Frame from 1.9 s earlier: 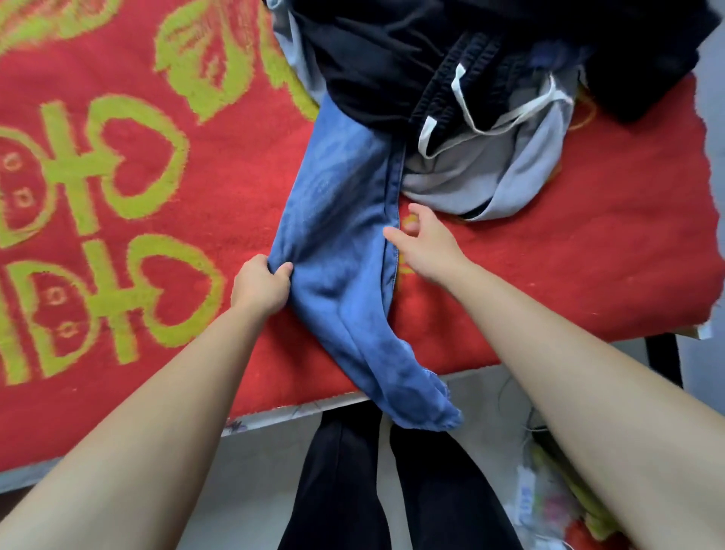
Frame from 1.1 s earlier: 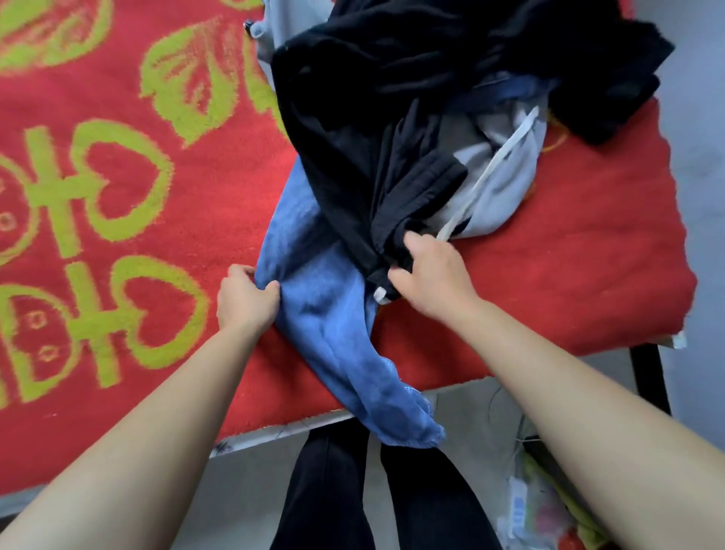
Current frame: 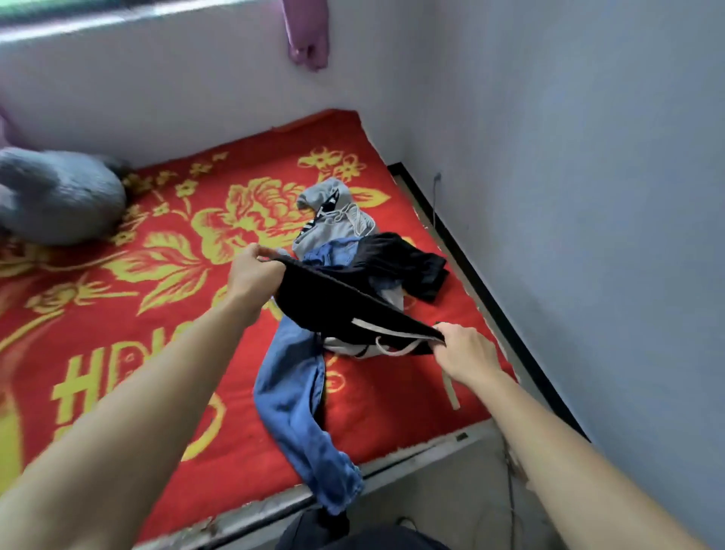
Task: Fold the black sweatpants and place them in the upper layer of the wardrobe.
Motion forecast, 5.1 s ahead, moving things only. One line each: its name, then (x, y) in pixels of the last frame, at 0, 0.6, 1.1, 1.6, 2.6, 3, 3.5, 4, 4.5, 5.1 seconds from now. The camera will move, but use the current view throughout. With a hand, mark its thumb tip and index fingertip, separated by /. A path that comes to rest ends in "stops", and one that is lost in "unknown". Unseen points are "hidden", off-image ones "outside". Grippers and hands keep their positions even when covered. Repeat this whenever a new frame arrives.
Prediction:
black sweatpants with white drawstring: (351, 295) (230, 199) outside outside outside (30, 396) outside outside (66, 391) (162, 421)
left hand: (275, 271)/(279, 261) outside unknown
right hand: (437, 340)/(430, 334) (380, 2)/(400, 8) outside outside (31, 254)/(29, 238) (121, 274)/(116, 285) outside outside (176, 405)/(169, 399) (252, 502)/(246, 486)

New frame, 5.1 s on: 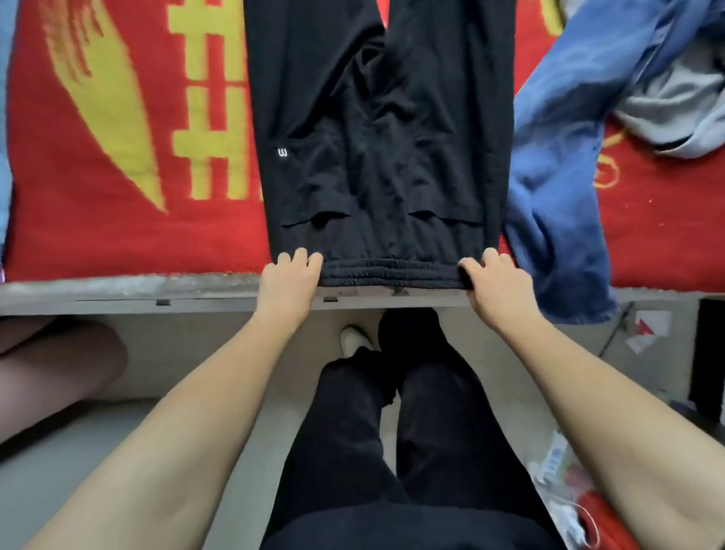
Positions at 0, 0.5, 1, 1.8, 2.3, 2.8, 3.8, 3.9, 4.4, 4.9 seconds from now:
black sweatpants with white drawstring: (383, 136) (387, 152) (386, 146) (384, 124) (340, 94) (317, 161) (320, 155) (321, 156) (325, 154) (325, 100)
left hand: (287, 293)/(304, 262) (330, 260)/(328, 228) (391, 232)/(398, 201) (488, 221)/(481, 224) (346, 223)/(366, 210) (270, 236)/(272, 234) (280, 240)/(272, 252) (280, 240)/(271, 252) (287, 257)/(278, 257) (307, 60)/(280, 51)
right hand: (480, 286)/(468, 265) (458, 250)/(454, 238) (524, 220)/(512, 196) (514, 89)/(508, 94) (350, 30)/(345, 35) (266, 92)/(278, 74) (361, 212)/(376, 227) (358, 213)/(373, 221) (355, 236)/(376, 244) outside

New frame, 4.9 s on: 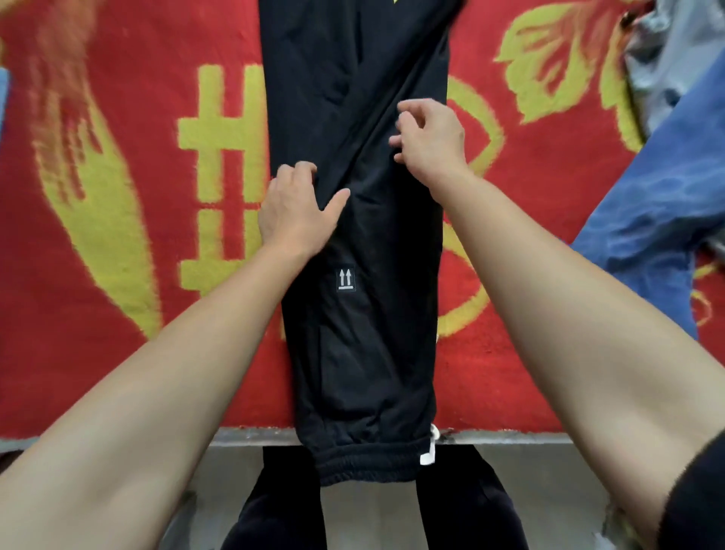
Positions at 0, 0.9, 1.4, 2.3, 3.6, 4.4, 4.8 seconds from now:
black sweatpants with white drawstring: (362, 227) (351, 189) (354, 189) (342, 277) (353, 337) (343, 336) (348, 304)
left hand: (344, 187)/(310, 171) (265, 154)/(263, 176) (284, 116)/(270, 118) (298, 443)/(282, 431) (310, 421)/(282, 385) (346, 346)/(329, 319) (350, 315)/(330, 290)
right hand: (411, 119)/(399, 111) (308, 39)/(302, 28) (331, 62)/(335, 27) (381, 445)/(386, 449) (400, 445)/(431, 407) (470, 338)/(457, 359) (388, 380)/(390, 357)

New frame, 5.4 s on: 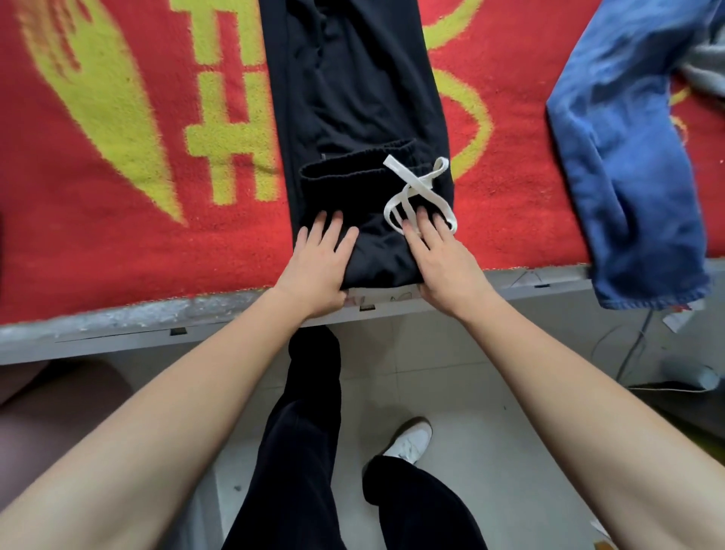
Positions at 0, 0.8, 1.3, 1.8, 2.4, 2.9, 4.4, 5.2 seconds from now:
black sweatpants with white drawstring: (362, 153) (361, 81) (359, 84) (361, 65) (349, 60) (347, 45) (350, 62) (348, 91)
left hand: (345, 292)/(351, 226) (290, 54)/(277, 46) (290, 75)/(281, 67) (374, 30)/(342, 7) outside outside (321, 101)/(316, 73) (332, 105)/(292, 127)
right hand: (426, 277)/(412, 220) (423, 40)/(433, 27) (408, 73)/(425, 65) outside outside outside (412, 104)/(393, 94) (380, 102)/(411, 101)

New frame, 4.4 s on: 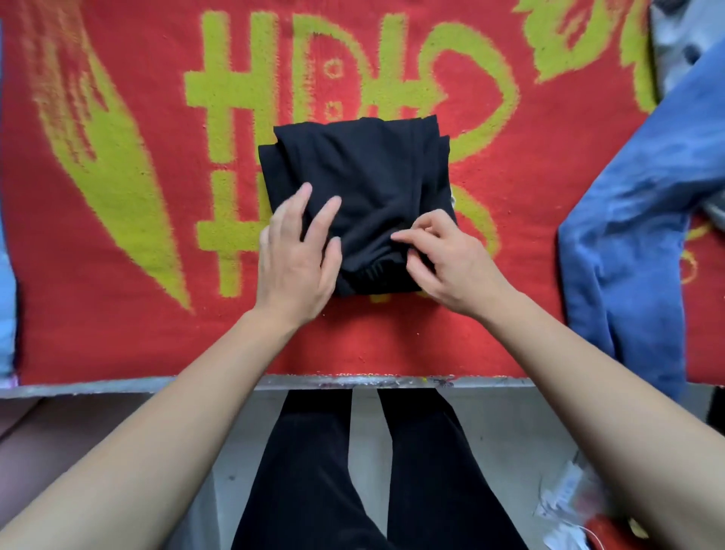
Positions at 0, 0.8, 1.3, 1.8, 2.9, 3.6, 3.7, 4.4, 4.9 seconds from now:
black sweatpants with white drawstring: (360, 204) (360, 205) (354, 185) hidden hidden hidden hidden hidden hidden
left hand: (328, 241)/(326, 209) (340, 227)/(301, 229) (311, 211)/(295, 182) unknown
right hand: (416, 254)/(400, 235) (387, 232)/(421, 213) (400, 218)/(426, 175) unknown

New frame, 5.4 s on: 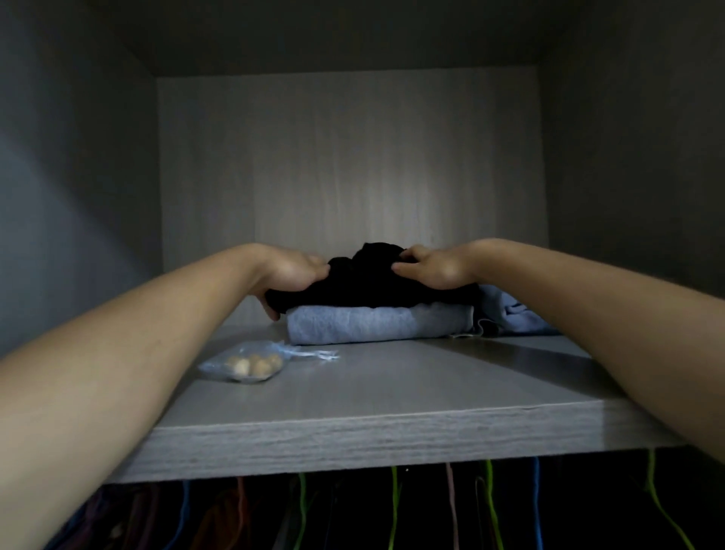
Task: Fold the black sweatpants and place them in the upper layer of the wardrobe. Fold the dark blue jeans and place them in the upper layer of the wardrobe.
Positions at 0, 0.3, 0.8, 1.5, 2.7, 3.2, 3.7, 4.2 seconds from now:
left hand: (329, 267)/(331, 289) (322, 237)/(316, 229) (319, 241)/(301, 170) unknown
right hand: (392, 265)/(403, 258) (397, 240)/(415, 230) (499, 238)/(507, 173) unknown

